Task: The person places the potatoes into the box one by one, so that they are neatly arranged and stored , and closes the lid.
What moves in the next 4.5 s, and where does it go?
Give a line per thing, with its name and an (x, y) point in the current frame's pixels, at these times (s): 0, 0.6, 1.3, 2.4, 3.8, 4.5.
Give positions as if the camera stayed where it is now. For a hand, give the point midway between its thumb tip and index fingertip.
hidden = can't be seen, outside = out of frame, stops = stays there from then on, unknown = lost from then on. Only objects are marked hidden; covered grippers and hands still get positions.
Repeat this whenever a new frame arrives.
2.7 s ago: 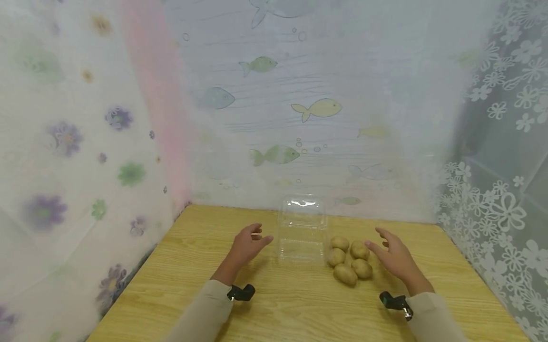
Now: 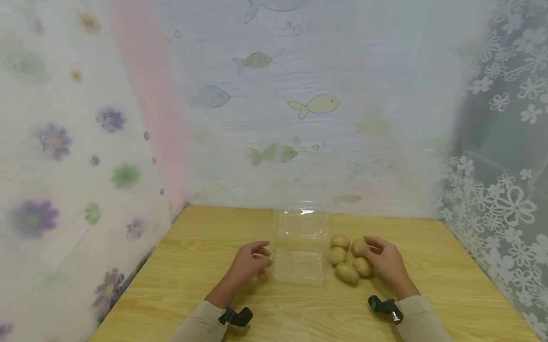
yellow potato: (360, 247) (359, 247) (359, 246) (349, 234) (307, 240) (296, 249)
right hand: (360, 241) (355, 244) (356, 241) (347, 228) (303, 239) (292, 246)

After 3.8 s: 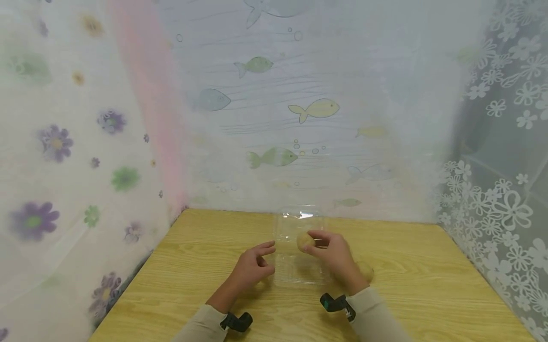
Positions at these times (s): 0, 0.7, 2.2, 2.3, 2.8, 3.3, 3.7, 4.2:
yellow potato: (306, 241) (295, 250) (283, 258) stops
right hand: (302, 240) (291, 247) (278, 254) stops

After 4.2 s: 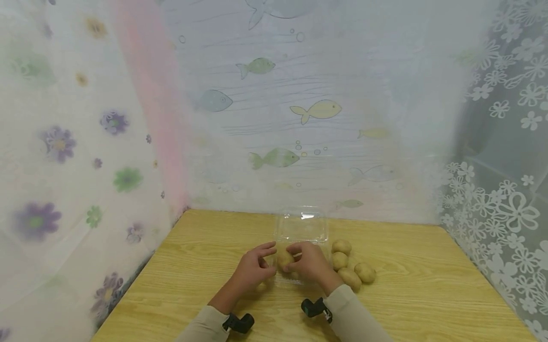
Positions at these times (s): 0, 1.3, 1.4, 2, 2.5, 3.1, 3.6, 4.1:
right hand: (283, 260) (302, 250) (306, 251) (335, 247) (360, 247) (365, 256) (361, 261) (360, 266)

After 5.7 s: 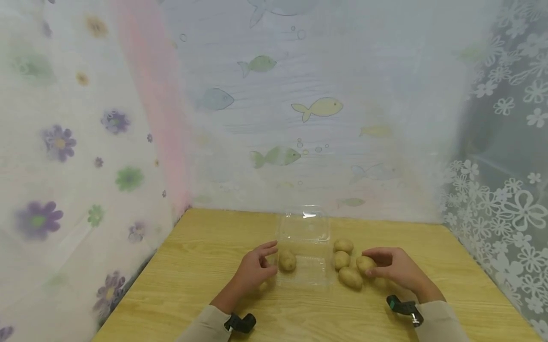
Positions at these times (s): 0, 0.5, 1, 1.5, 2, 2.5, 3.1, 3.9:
yellow potato: (366, 266) (366, 260) (367, 254) (367, 244) (361, 236) (356, 233) (345, 235) (332, 239)
right hand: (362, 260) (361, 253) (361, 246) (360, 240) (355, 236) (349, 233) (339, 236) (325, 240)

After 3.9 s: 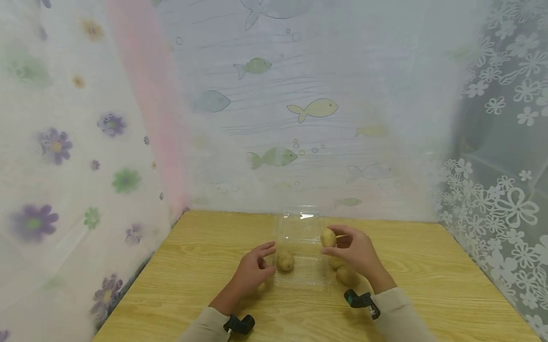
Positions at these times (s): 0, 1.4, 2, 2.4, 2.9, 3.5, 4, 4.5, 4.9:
yellow potato: (329, 238) (313, 248) (316, 261) (316, 265) (314, 268) (311, 269) (309, 272) stops
left hand: (273, 258) (273, 260) (277, 270) stops
right hand: (322, 239) (309, 247) (311, 262) (310, 265) (307, 268) (305, 269) (304, 273) stops

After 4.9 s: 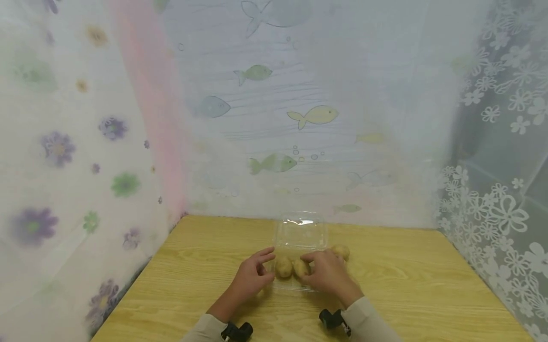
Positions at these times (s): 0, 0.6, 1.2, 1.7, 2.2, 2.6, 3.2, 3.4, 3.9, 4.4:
right hand: (298, 269) (298, 264) (298, 264) (298, 264) (302, 255) (312, 245) (330, 237) stops

